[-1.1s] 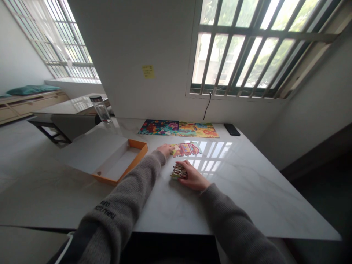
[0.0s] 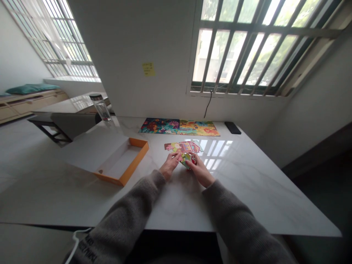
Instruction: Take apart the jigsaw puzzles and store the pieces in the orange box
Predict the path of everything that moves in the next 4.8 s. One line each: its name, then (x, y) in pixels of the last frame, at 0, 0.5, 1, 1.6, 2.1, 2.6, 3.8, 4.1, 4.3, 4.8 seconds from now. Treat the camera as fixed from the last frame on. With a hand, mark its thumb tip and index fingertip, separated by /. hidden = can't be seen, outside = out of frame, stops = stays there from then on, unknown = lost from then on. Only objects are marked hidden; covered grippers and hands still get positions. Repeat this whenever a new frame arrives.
stack of puzzle pieces: (188, 159) (191, 157) (186, 164) (176, 163) (172, 163) (171, 166) stops
lime green puzzle piece: hidden hidden hidden hidden hidden hidden (196, 156) (186, 155) (182, 157) (176, 165)
green and red puzzle piece: (177, 155) (176, 159) (179, 167) hidden hidden hidden hidden hidden hidden hidden
left hand: (178, 161)/(181, 153) (177, 158)/(179, 159) (179, 169)/(177, 170) (178, 170)/(175, 156) (176, 172)/(173, 157) (173, 174)/(173, 160) (176, 171)/(173, 158) (175, 171)/(173, 158) (175, 171)/(173, 157) (169, 173)/(172, 157)
right hand: (186, 161)/(187, 153) (188, 160)/(192, 149) (190, 167)/(183, 156) (179, 158)/(179, 149) (180, 155)/(178, 145) (174, 154)/(174, 151) (201, 144)/(187, 149) (189, 159)/(188, 152) (186, 158)/(186, 153) (180, 165)/(180, 162)

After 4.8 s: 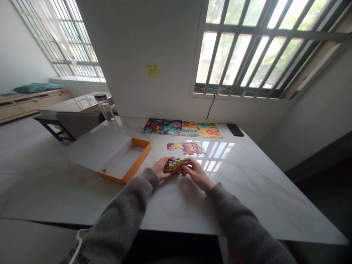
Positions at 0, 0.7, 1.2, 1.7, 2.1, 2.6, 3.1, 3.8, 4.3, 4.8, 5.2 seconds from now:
red puzzle piece: hidden hidden hidden hidden (185, 157) (184, 165) (182, 170) hidden hidden hidden hidden
orange and pink puzzle piece: hidden hidden hidden hidden hidden hidden hidden hidden hidden (188, 151) (178, 171)
right hand: (182, 166)/(183, 163) (182, 168)/(181, 162) (185, 154)/(183, 148) (185, 147)/(183, 146) (187, 153)/(183, 153) (188, 165)/(182, 163) (179, 171)/(178, 172) (193, 156)/(191, 156) (191, 149)/(190, 149) (190, 153)/(186, 154) (183, 170)/(176, 168)

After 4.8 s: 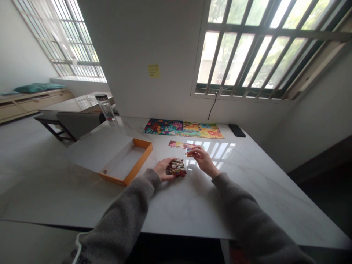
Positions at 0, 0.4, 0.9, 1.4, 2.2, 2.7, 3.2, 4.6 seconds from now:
stack of puzzle pieces: (176, 168) (175, 166) (175, 167) (179, 170) (183, 172) (183, 172) (178, 164) (186, 171)
orange and pink puzzle piece: (190, 153) (181, 173) hidden hidden hidden hidden hidden hidden
red and pink puzzle piece: hidden hidden (200, 155) (200, 154) (198, 155) (197, 156) (189, 165) hidden
left hand: (175, 177)/(177, 160) (175, 176)/(176, 158) (174, 177)/(177, 159) (180, 179)/(181, 163) (184, 181)/(184, 164) (183, 181)/(184, 164) (182, 172)/(179, 157) (175, 146)/(177, 141)
right hand: (192, 154)/(188, 155) (185, 172)/(178, 169) (182, 172)/(182, 172) (202, 155)/(200, 155) (200, 151)/(199, 151) (195, 162)/(194, 156) (192, 163)/(187, 159) (186, 181)/(184, 162)

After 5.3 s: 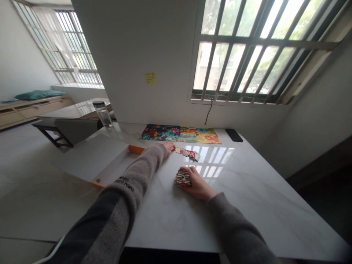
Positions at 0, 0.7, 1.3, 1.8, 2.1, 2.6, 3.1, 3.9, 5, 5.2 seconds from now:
dark pink corner puzzle piece: (170, 149) (169, 152) (165, 170) (169, 178) (176, 188) hidden hidden hidden hidden hidden
yellow puzzle piece: hidden hidden (172, 156) (172, 156) (172, 156) (172, 156) (172, 156) (168, 159) (180, 179) hidden
left hand: (169, 152)/(174, 149) (168, 156)/(172, 152) (168, 163)/(166, 164) (170, 173)/(167, 174) (175, 183)/(171, 183) (177, 184)/(175, 177) (180, 188)/(181, 166) (171, 162)/(170, 153) (178, 178)/(175, 179) (180, 179)/(176, 180)
right hand: (183, 188)/(180, 169) (183, 188)/(180, 169) (187, 189)/(179, 169) (187, 185)/(182, 164) (187, 184)/(183, 163) (181, 188)/(181, 161) (184, 187)/(181, 161) (186, 188)/(180, 168) (188, 183)/(182, 165) (184, 186)/(181, 167)

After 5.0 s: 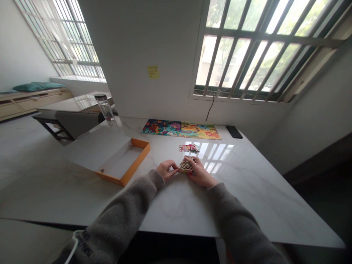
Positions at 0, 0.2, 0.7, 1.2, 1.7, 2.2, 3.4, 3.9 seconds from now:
left hand: (179, 170)/(177, 171) (182, 171)/(178, 172) (179, 176)/(182, 156) (179, 178)/(183, 161) (179, 151)/(179, 145) (182, 155)/(182, 148) (176, 177)/(171, 177) (180, 177)/(176, 168)
right hand: (189, 175)/(184, 158) (185, 178)/(182, 160) (182, 177)/(184, 152) (185, 178)/(184, 155) (184, 181)/(184, 163) (186, 180)/(185, 162) (185, 178)/(185, 157) (185, 181)/(186, 156)

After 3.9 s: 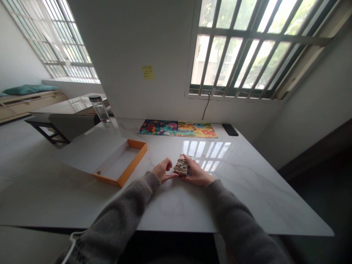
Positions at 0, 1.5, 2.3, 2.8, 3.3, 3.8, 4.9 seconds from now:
stack of puzzle pieces: (181, 166) (172, 164) stops
pink patterned puzzle piece: hidden (192, 157) (190, 162) (190, 162) (179, 170) hidden hidden
left hand: (178, 176)/(173, 167) (174, 173)/(173, 157) stops
right hand: (183, 179)/(182, 155) (194, 160)/(193, 157) (196, 162)/(193, 162) (190, 165)/(189, 169) (177, 171)/(178, 171) (190, 165)/(188, 160) (182, 172)/(187, 171)

